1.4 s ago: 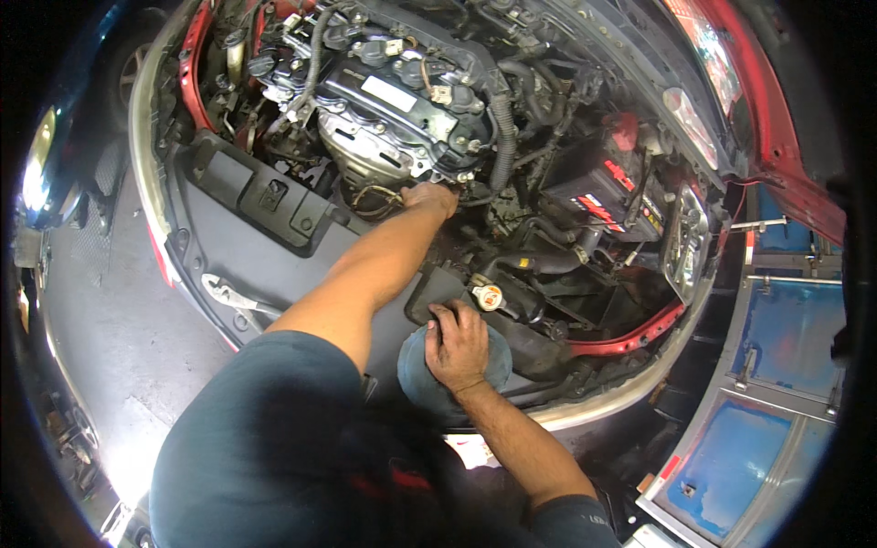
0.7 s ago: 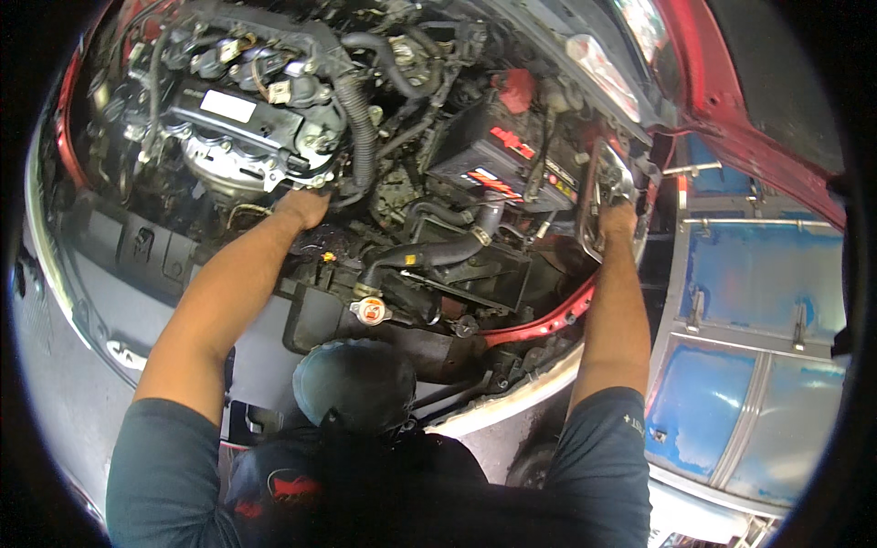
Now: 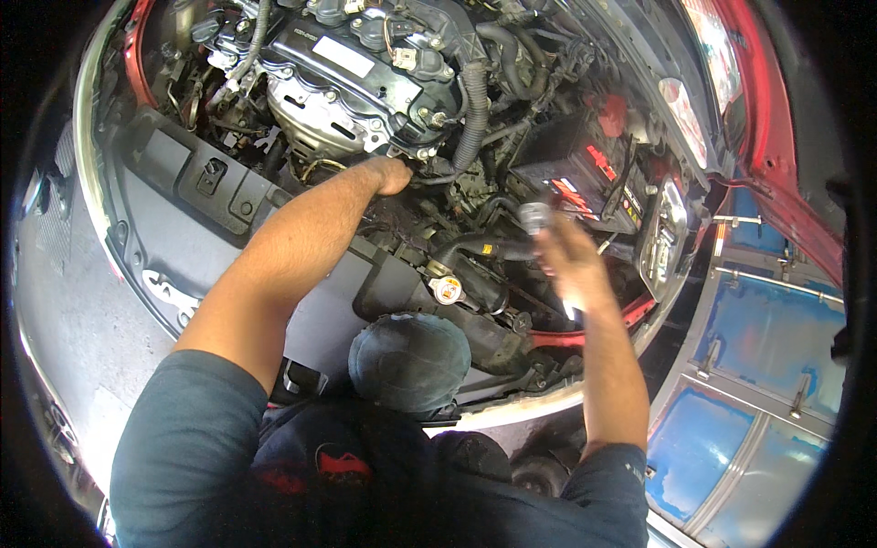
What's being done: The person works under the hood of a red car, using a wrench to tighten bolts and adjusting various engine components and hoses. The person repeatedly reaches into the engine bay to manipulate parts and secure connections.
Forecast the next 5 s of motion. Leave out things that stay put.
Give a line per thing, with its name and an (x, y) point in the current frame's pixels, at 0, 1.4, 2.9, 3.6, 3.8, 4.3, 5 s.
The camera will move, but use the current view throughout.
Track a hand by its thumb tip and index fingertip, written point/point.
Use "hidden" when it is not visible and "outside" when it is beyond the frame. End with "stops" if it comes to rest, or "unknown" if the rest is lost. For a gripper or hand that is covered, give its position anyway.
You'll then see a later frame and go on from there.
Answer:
chrome ratchet wrench: (551, 258) (421, 212) (435, 212) (450, 223) (440, 210) stops
left hand: (397, 182)/(398, 180) (383, 205)/(388, 184) (392, 205)/(394, 192) (401, 212)/(402, 198) (400, 205)/(400, 194) (399, 198)/(400, 187) (411, 202)/(403, 188)
right hand: (541, 229)/(539, 218) (412, 215)/(409, 208) (435, 215)/(459, 224) (439, 227)/(464, 229) (432, 217)/(458, 222) (445, 216)/(463, 221) (430, 207)/(433, 204)

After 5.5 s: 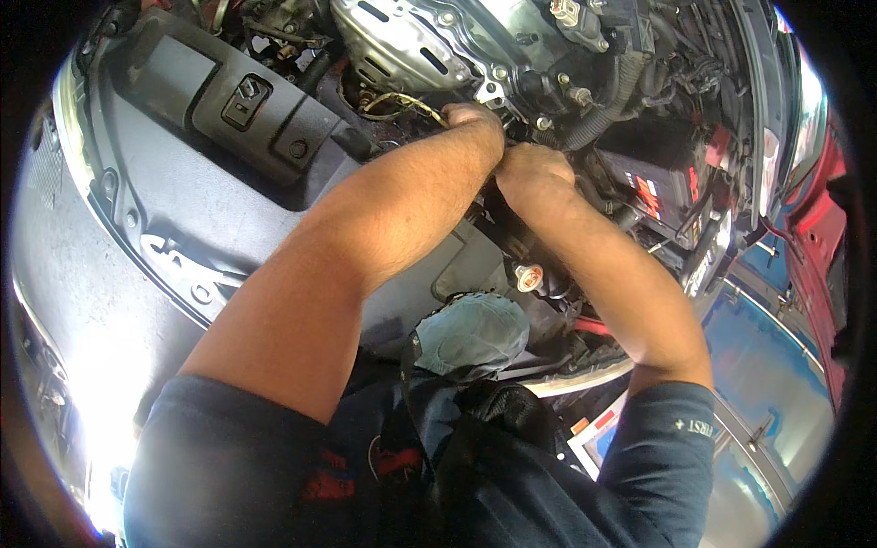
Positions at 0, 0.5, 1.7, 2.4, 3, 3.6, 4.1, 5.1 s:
chrome ratchet wrench: (506, 151) (511, 152) (516, 172) (514, 175) (512, 169) (723, 293) (701, 226) hidden
left hand: (468, 154)/(468, 134) (468, 157)/(468, 136) (473, 154)/(470, 134) (475, 146)/(471, 126) (469, 157)/(462, 133) (115, 280)/(106, 252) (178, 405)/(174, 402) (411, 98)/(411, 68)
right hand: (513, 175)/(515, 177) (521, 186)/(523, 182) (516, 183)/(527, 186) (520, 186)/(533, 189) (511, 182)/(526, 186) (707, 302)/(702, 295) (695, 227)/(693, 227) (429, 327)/(460, 297)

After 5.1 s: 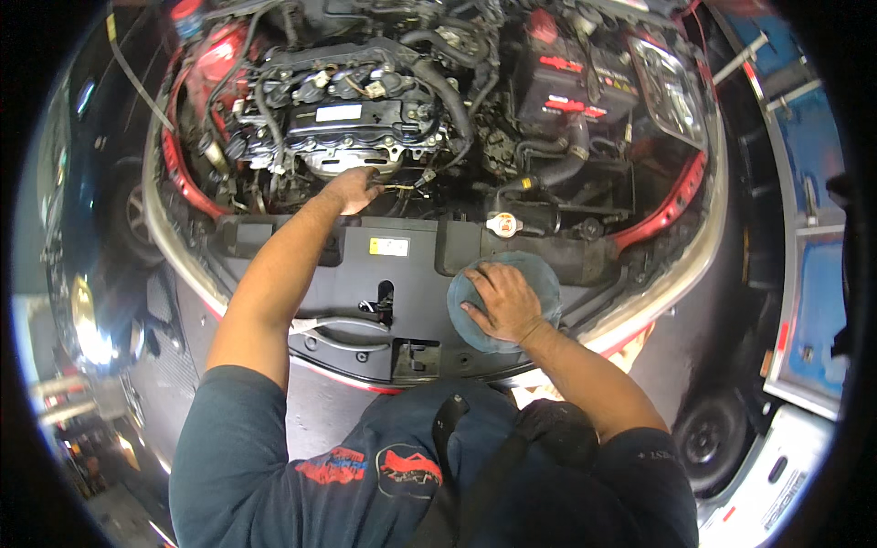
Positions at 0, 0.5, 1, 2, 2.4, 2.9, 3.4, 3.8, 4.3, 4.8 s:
left hand: (381, 188)/(374, 175) (404, 188)/(394, 181) (405, 193)/(399, 188) (336, 223)/(331, 211) (340, 231)/(333, 208) (332, 233)/(323, 213) (312, 232)/(302, 221) (314, 232)/(301, 227) (342, 210)/(326, 200) (477, 192)/(462, 186)
right hand: (467, 306)/(471, 271) (466, 307)/(471, 274) (465, 306)/(470, 275) (473, 302)/(474, 270) (497, 329)/(500, 303) (606, 455)/(606, 461) (398, 357)/(395, 352) (375, 373)/(369, 373) (364, 374)/(359, 377) (353, 372)/(360, 382)

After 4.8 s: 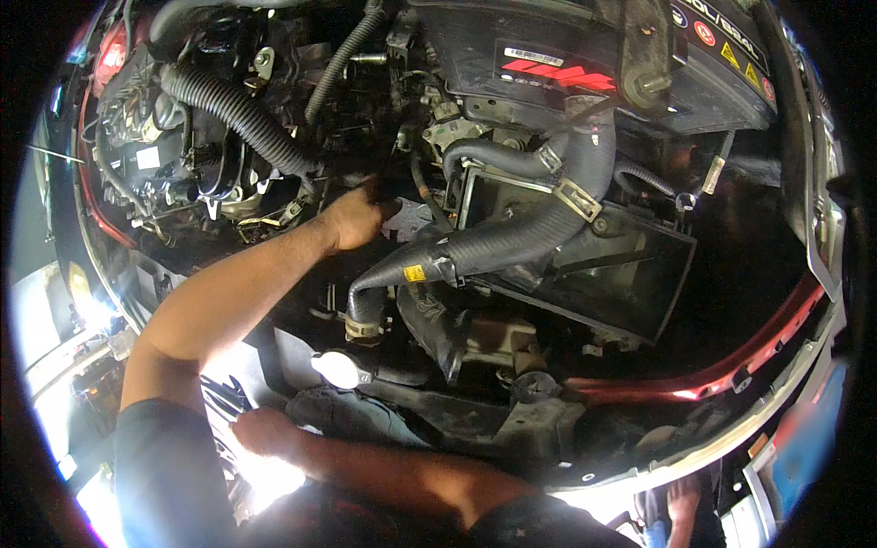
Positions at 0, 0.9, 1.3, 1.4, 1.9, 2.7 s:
left hand: (396, 215)/(385, 193) (408, 219)/(398, 180) (422, 205)/(385, 139) (422, 185)/(372, 124) (429, 186)/(393, 138) (358, 256)/(366, 223)
right hand: (237, 432)/(249, 436) (241, 434)/(253, 438) (243, 436)/(255, 440) (242, 434)/(255, 440) (243, 436)/(258, 441) (256, 450)/(254, 441)

